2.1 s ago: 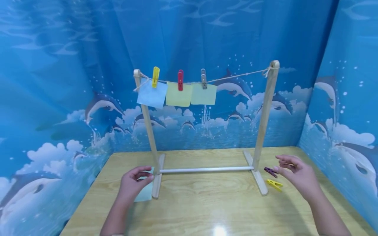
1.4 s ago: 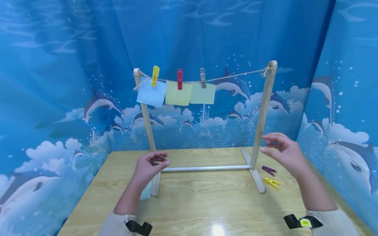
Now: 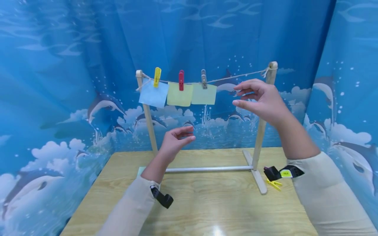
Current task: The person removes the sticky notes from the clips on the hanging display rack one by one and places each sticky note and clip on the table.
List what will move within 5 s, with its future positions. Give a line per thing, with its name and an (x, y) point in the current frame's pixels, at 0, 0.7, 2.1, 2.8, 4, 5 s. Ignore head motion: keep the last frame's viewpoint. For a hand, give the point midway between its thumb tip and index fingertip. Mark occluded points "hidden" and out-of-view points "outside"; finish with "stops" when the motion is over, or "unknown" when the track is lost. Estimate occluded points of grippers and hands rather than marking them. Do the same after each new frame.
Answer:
pale green sticky note: (204, 94) (204, 94) (202, 97) (205, 106) (197, 113) (181, 131)
gray clothespin: (204, 79) (204, 79) (205, 81) (213, 75) (223, 99) (248, 125)
left hand: (194, 132) (204, 115) (201, 105) (202, 116) (190, 121) (172, 136)
right hand: (234, 95) (215, 73) (204, 79) (215, 72) (228, 96) (255, 125)

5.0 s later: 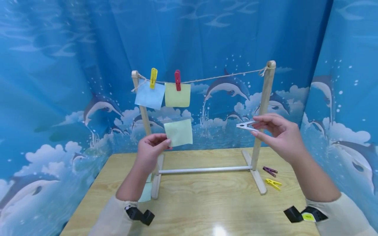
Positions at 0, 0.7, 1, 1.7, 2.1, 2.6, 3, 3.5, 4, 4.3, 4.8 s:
pale green sticky note: (178, 132) (161, 146) (156, 151) (149, 161) (143, 168) (135, 172) (133, 173) (129, 169) (128, 169) (129, 167) (129, 171)
gray clothespin: (247, 126) (263, 142) (268, 147) (276, 159) (279, 164) (287, 167) (292, 168) (291, 169) (293, 170) (291, 171) (289, 173)
left hand: (170, 137) (152, 150) (148, 155) (140, 165) (134, 173) (125, 176) (123, 178) (120, 174) (119, 172) (120, 172) (121, 177)
right hand: (254, 125) (270, 144) (273, 148) (281, 160) (284, 166) (292, 168) (297, 169) (295, 170) (296, 172) (294, 175) (293, 177)

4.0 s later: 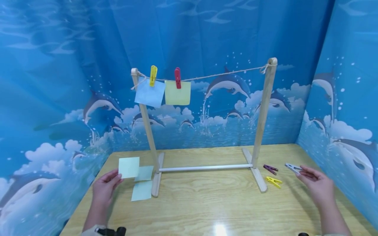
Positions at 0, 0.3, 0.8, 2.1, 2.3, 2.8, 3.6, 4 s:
pale green sticky note: (129, 167) (129, 166) (130, 169) (126, 175) (127, 176) (123, 176) stops
gray clothespin: (294, 168) (292, 170) (290, 171) (287, 176) stops
left hand: (119, 171) (121, 170) (121, 176) (117, 180) (117, 181) (111, 179) (116, 171) (124, 166)
right hand: (296, 170) (295, 173) (294, 175) (293, 177) (293, 177) (293, 174) (284, 162) (280, 159)

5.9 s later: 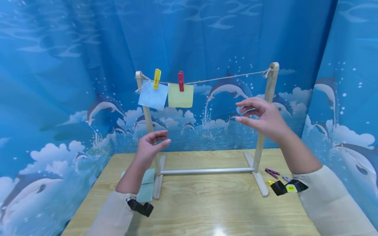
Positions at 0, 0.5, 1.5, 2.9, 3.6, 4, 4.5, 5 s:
yellow sticky note: (181, 96) (181, 96) (181, 96) (180, 98) (179, 98) (184, 98) (191, 103) (184, 111)
red clothespin: (181, 81) (181, 81) (181, 81) (180, 83) (180, 83) (185, 79) (195, 76) (211, 93)
left hand: (168, 136) (171, 128) (179, 111) (188, 107) (188, 107) (192, 108) (193, 114) (187, 121)
right hand: (237, 111) (230, 99) (202, 75) (180, 76) (178, 80) (186, 71) (198, 69) (213, 89)

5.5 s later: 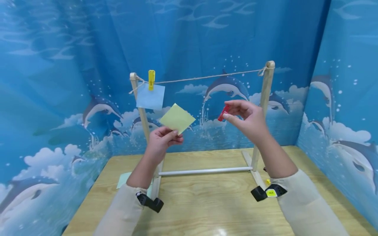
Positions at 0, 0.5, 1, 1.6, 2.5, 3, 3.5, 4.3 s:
yellow sticky note: (177, 119) (175, 126) (175, 131) (170, 142) (155, 153) (148, 158) (139, 165) (128, 177)
red clothespin: (224, 112) (236, 116) (244, 126) (251, 137) (257, 147) (269, 155) (279, 163) (293, 172)
left hand: (178, 130) (172, 137) (168, 140) (160, 149) (144, 159) (137, 165) (129, 172) (118, 185)
right hand: (224, 108) (240, 112) (249, 125) (256, 137) (263, 148) (273, 158) (284, 164) (298, 174)

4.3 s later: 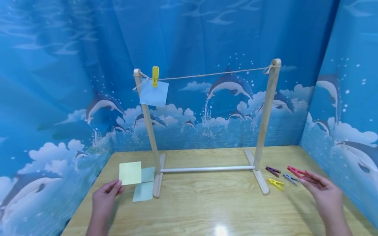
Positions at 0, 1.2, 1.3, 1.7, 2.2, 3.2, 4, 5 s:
yellow sticky note: (130, 173) (127, 189) (127, 189) (128, 192) stops
red clothespin: (297, 172) (291, 184) (291, 184) (291, 186) (289, 186) (289, 186) hidden hidden
left hand: (120, 181) (116, 195) (115, 196) (114, 196) (115, 195) (126, 184) (139, 170) (153, 149)
right hand: (301, 174) (296, 187) (296, 187) (297, 188) (297, 188) (287, 174) (275, 165) (248, 149)

